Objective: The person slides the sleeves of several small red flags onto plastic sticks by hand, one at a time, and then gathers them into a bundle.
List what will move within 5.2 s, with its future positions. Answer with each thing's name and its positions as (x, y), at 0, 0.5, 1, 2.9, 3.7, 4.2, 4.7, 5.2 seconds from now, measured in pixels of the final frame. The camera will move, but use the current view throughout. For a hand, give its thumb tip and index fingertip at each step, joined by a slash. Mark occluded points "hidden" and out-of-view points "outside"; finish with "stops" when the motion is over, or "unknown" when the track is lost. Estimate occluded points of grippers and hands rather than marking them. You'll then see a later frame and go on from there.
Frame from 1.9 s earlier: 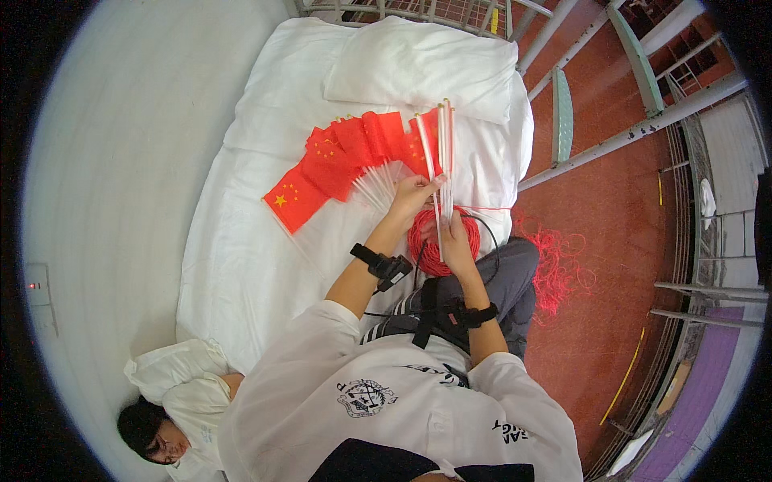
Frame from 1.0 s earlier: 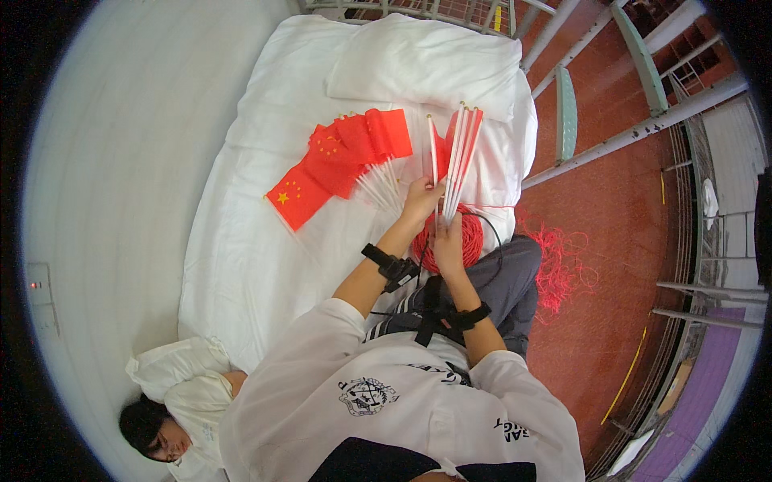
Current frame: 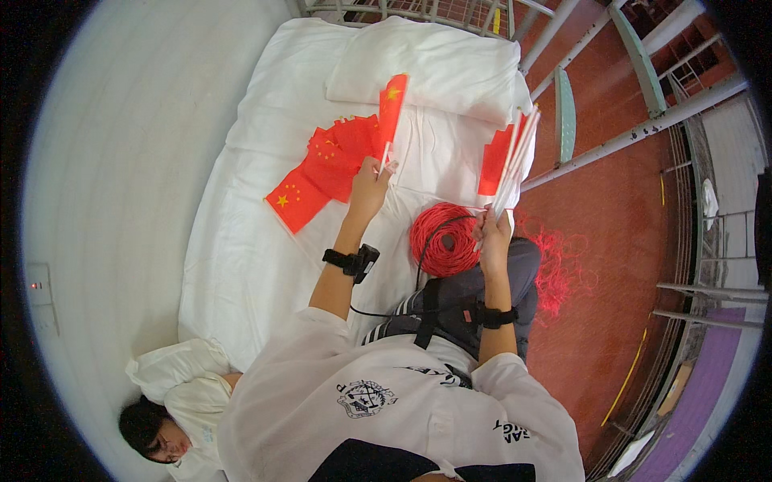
bundle of red flags on white sticks: (507, 163) (482, 159) (486, 164) (493, 154) (467, 154) (451, 164) (441, 154) (473, 149)
small red flag on a stick: (390, 120) (421, 125) (402, 126) (469, 160) (439, 145) hidden hidden hidden
left hand: (390, 166)/(383, 174) (425, 181)/(432, 181) (393, 170)/(392, 162) (450, 200)/(458, 204) (444, 185)/(457, 185) (457, 190)/(466, 195) (464, 182)/(472, 200) (410, 173)/(400, 168)
right hand: (493, 208)/(487, 210) (464, 212)/(460, 213) (467, 213)/(463, 214) (469, 176)/(466, 183) (455, 199)/(448, 200) (453, 211)/(445, 218) (480, 209)/(461, 205) (471, 199)/(465, 207)

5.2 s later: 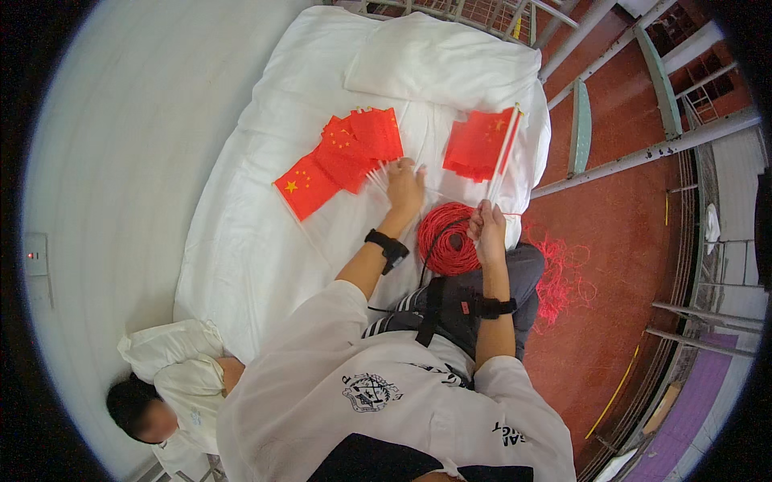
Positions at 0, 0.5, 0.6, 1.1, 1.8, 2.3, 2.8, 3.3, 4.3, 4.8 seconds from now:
bundle of red flags on white sticks: (490, 152) (504, 161) (500, 156) (498, 149) (513, 161) (502, 162) (488, 159) (532, 165) (525, 167) (515, 167)
small red flag on a stick: (384, 136) (397, 126) (407, 117) (450, 122) (485, 107) (444, 147) (458, 151) hidden hidden hidden
small red flag on a stick: hidden hidden hidden (421, 134) (413, 138) (413, 138) (413, 138) (406, 140) (460, 140) (482, 143)
left hand: (424, 169)/(415, 164) (423, 163)/(430, 165) (433, 164)/(442, 164) (448, 171)/(460, 165) (447, 171)/(451, 166) (449, 180)/(454, 177) (473, 194)/(476, 190) (407, 175)/(396, 168) (419, 173)/(420, 171) (449, 191)/(450, 183)
right hand: (484, 201)/(477, 209) (493, 208)/(485, 214) (487, 205)/(479, 212) (487, 206)/(480, 214) (497, 211)/(489, 218) (487, 212)/(480, 220) (471, 210)/(465, 210) (504, 211)/(498, 218) (499, 215)/(493, 217) (486, 209)/(481, 215)

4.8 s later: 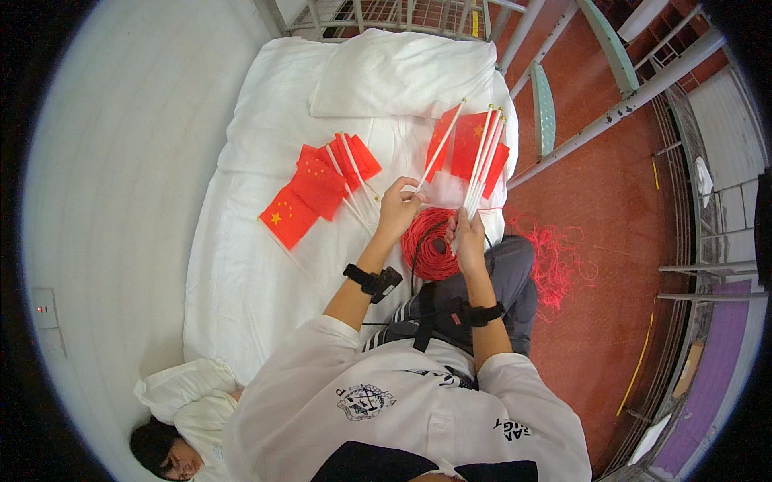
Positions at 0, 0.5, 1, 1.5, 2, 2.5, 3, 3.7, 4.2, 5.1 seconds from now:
bundle of red flags on white sticks: (482, 161) (472, 161) (463, 166) (502, 154) (480, 151) (474, 156) (461, 166) (468, 156) (474, 151) (485, 162)
small red flag on a stick: (357, 158) (357, 158) (357, 158) (351, 160) (358, 141) (434, 144) (443, 153) hidden hidden hidden
small red flag on a stick: hidden hidden hidden hidden hidden (355, 163) (355, 163) (356, 162) (404, 150) hidden
left hand: (423, 197)/(423, 189) (427, 194)/(429, 189) (434, 205)/(436, 205) (379, 198)/(367, 201) (398, 183)/(403, 183) (439, 201)/(441, 195) (444, 210)/(447, 207) (368, 201)/(357, 202) (437, 176)/(439, 179) (370, 184)/(368, 195)
right hand: (461, 208)/(457, 214) (452, 205)/(447, 210) (441, 209)/(432, 208) (492, 199)/(489, 206) (466, 202)/(462, 206) (457, 204)/(451, 204) (451, 211)/(443, 209) (467, 206)/(463, 210) (457, 205)/(452, 204) (472, 208)/(470, 210)

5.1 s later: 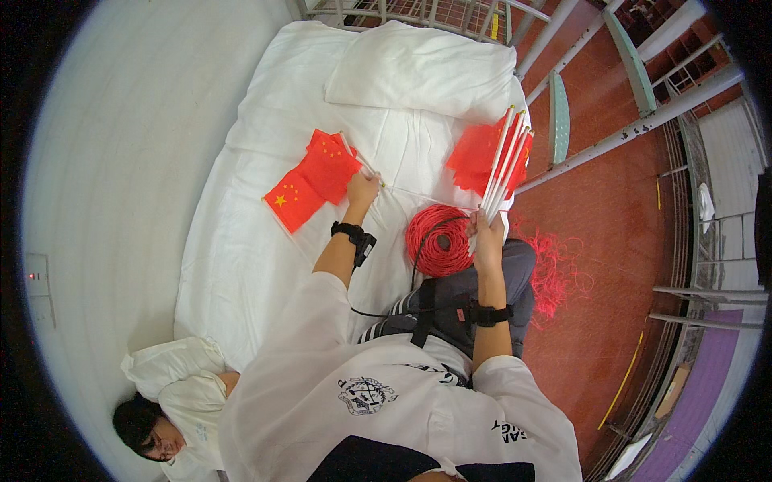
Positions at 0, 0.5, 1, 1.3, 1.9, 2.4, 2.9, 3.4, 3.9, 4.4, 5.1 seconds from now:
bundle of red flags on white sticks: (496, 163) (491, 164) (473, 153) (476, 160) (479, 160) (479, 161) (477, 163) (497, 164) (481, 163) (489, 165) (469, 163)
pair of small red flags on sticks: (330, 165) (328, 166) (411, 156) (428, 162) (432, 157) (437, 158) (430, 156) (396, 131) (446, 142) (443, 142) (426, 146)
left hand: (376, 174)/(373, 185) (363, 185)/(355, 187) (446, 175)/(447, 176) (456, 180)/(457, 179) (461, 183)/(461, 181) (449, 186)/(445, 184) (455, 189)/(464, 200) (405, 168)/(413, 168) (434, 190)/(427, 164) (425, 184)/(423, 182) (451, 181)/(455, 183)
right hand: (479, 207)/(476, 208) (474, 209)/(470, 209) (458, 207)/(452, 200) (460, 208)/(453, 200) (460, 206)/(458, 197) (460, 208)/(456, 200) (463, 210)/(458, 204) (485, 207)/(481, 205) (455, 204)/(451, 202) (468, 202)/(464, 203) (442, 211)/(440, 202)

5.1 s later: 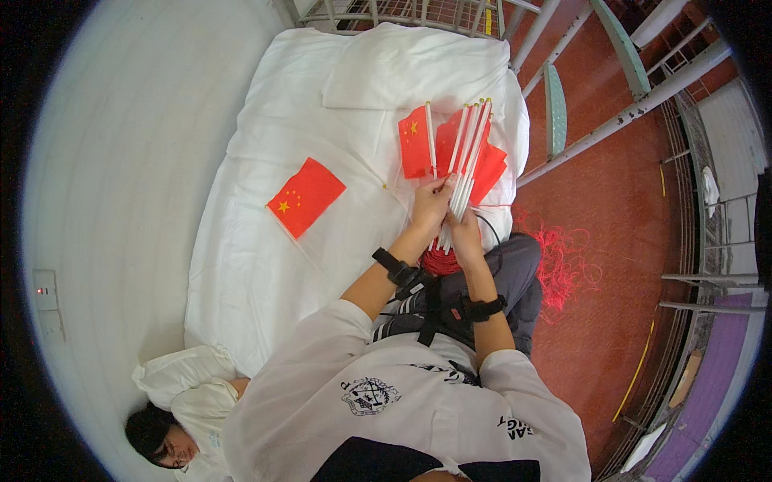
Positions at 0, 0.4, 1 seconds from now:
bundle of red flags on white sticks: (470, 160) (476, 162) (499, 170)
pair of small red flags on sticks: (422, 145) (425, 145) (369, 137)
left hand: (453, 179)/(457, 181) (450, 185)/(452, 184) (379, 174)/(378, 163)
right hand: (446, 209)/(443, 201) (459, 206)/(454, 205) (492, 203)/(491, 205)

